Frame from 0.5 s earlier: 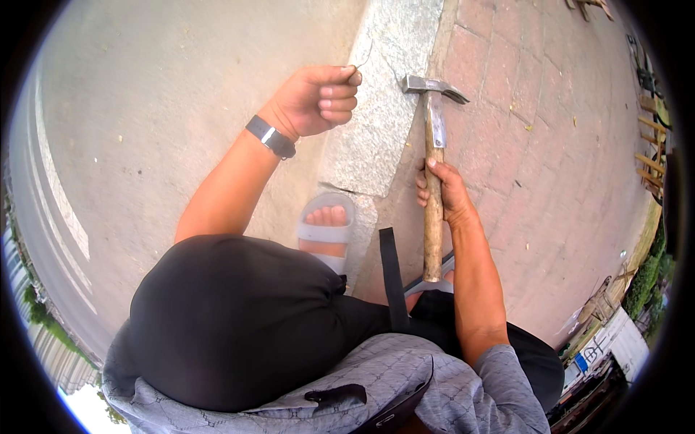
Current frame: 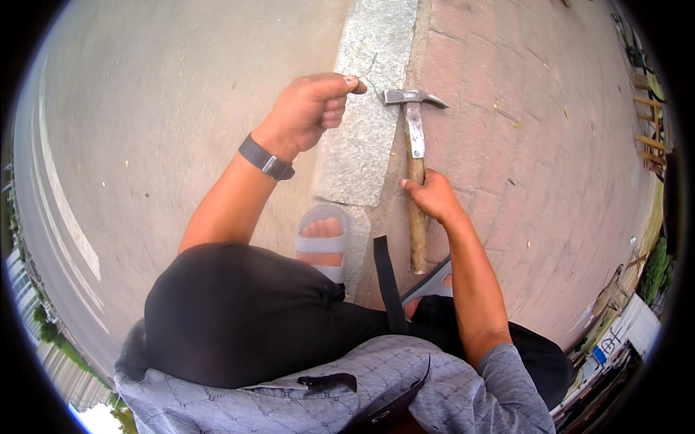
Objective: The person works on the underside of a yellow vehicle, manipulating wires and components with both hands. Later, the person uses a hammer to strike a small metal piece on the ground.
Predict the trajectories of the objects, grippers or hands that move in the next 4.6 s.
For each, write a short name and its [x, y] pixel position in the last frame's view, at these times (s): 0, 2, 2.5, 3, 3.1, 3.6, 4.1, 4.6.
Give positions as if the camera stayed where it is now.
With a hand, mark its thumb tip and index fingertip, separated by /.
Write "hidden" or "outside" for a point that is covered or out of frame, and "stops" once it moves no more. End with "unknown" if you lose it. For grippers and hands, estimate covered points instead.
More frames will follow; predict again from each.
claw hammer with wooden handle: [416, 165] [416, 158] [404, 141] [393, 141] [394, 139] [392, 140] [397, 135] [402, 137]
thin bent metal nail: [370, 67] [342, 92] [347, 89] [343, 91] [345, 91] [342, 91] [347, 89] [348, 89]
left hand: [350, 79]/[358, 90] [332, 94]/[324, 95] [333, 89]/[326, 88] [333, 89]/[328, 91] [332, 90]/[328, 92] [328, 91]/[323, 98] [328, 92]/[323, 98] [333, 88]/[328, 91]
right hand: [404, 181]/[414, 184] [415, 151]/[396, 151] [392, 161]/[396, 154] [384, 162]/[392, 151] [385, 162]/[392, 151] [384, 159]/[393, 147] [384, 158]/[392, 147] [389, 159]/[397, 151]

